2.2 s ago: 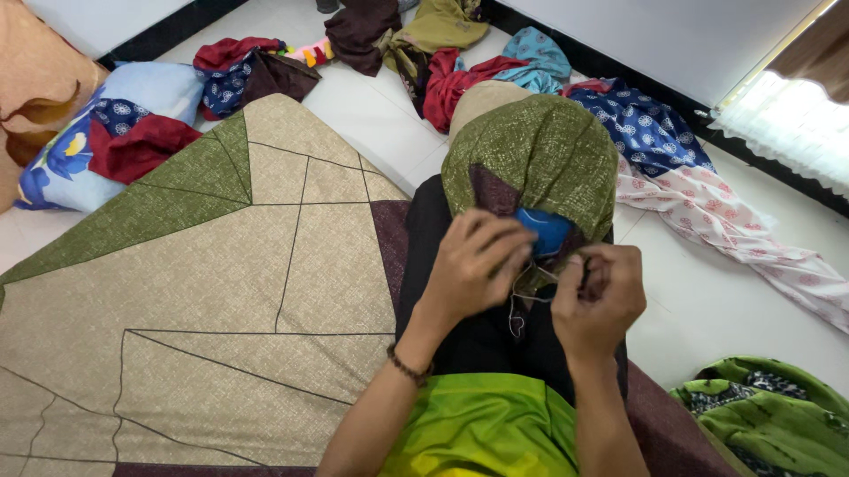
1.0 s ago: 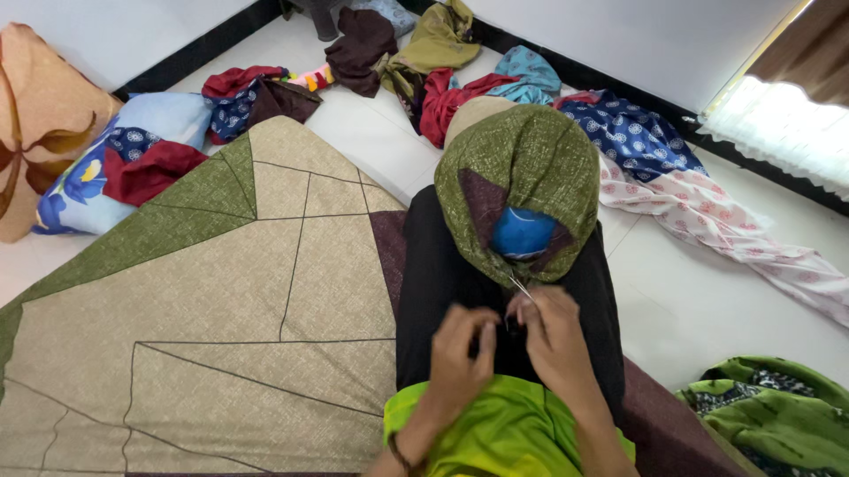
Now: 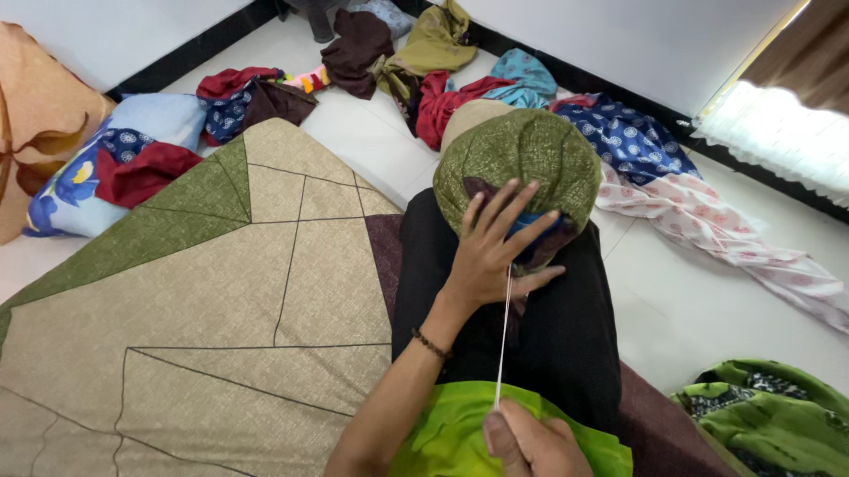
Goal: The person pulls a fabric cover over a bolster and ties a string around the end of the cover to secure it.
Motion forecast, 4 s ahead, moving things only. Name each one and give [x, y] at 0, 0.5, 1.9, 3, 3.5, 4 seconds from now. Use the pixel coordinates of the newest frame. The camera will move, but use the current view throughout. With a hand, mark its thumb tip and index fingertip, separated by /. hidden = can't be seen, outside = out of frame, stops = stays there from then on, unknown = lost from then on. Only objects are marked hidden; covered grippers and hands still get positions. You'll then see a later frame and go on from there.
white string: [504, 338] [574, 329] [514, 189] [485, 215] [484, 217] [523, 293]
left hand: [554, 265]/[548, 215] [531, 236]/[526, 227] [520, 288]/[529, 275] [510, 254]/[514, 246] [505, 250]/[511, 247] [504, 244]/[513, 244]
right hand: [504, 410]/[496, 402] [652, 420]/[629, 414] [492, 104]/[501, 124] [490, 291]/[501, 269] [481, 283]/[492, 275] [567, 362]/[564, 368]

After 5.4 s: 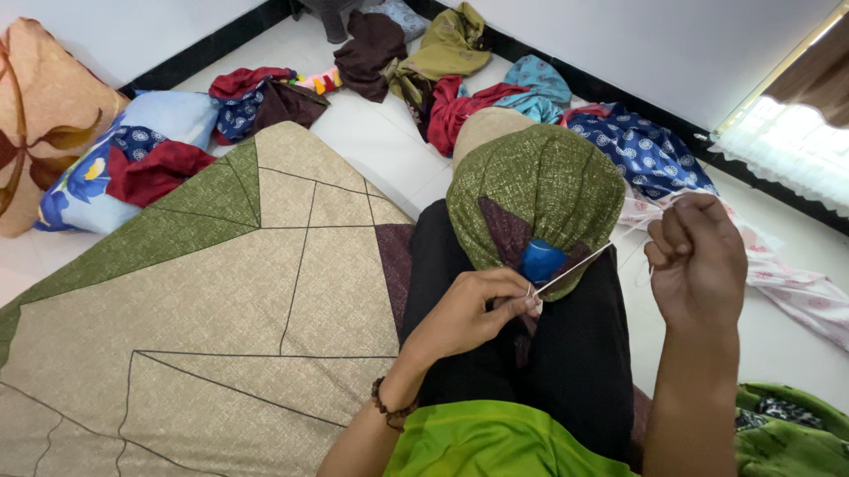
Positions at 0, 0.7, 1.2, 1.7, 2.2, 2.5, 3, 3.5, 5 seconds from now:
white string: [584, 261] [557, 293] [556, 304] [553, 296] [539, 286] [540, 277] [542, 280] [541, 276] [550, 279]
left hand: [535, 306]/[537, 305] [509, 314]/[530, 298] [521, 307]/[534, 297] [534, 287]/[536, 264] [543, 256]/[546, 241] [543, 264]/[550, 250] [540, 264]/[548, 235] [536, 263]/[540, 235] [524, 252]/[526, 222]
right hand: [685, 203]/[685, 206] [543, 289]/[545, 297] [545, 289]/[542, 289] [552, 285]/[549, 283] [551, 285]/[560, 271] [531, 279]/[536, 266] [524, 283]/[549, 250] [531, 275]/[536, 264] [583, 282]/[595, 304]

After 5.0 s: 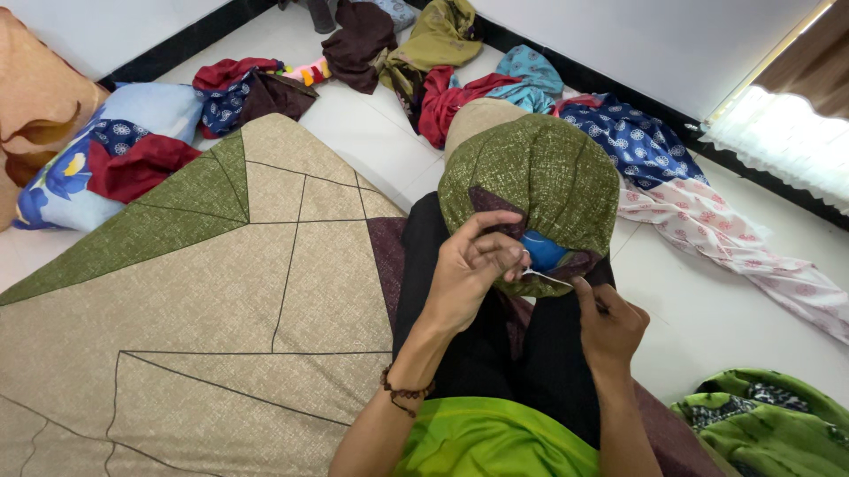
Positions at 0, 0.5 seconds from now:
left hand: [518, 250]/[520, 220] [513, 251]/[479, 179]

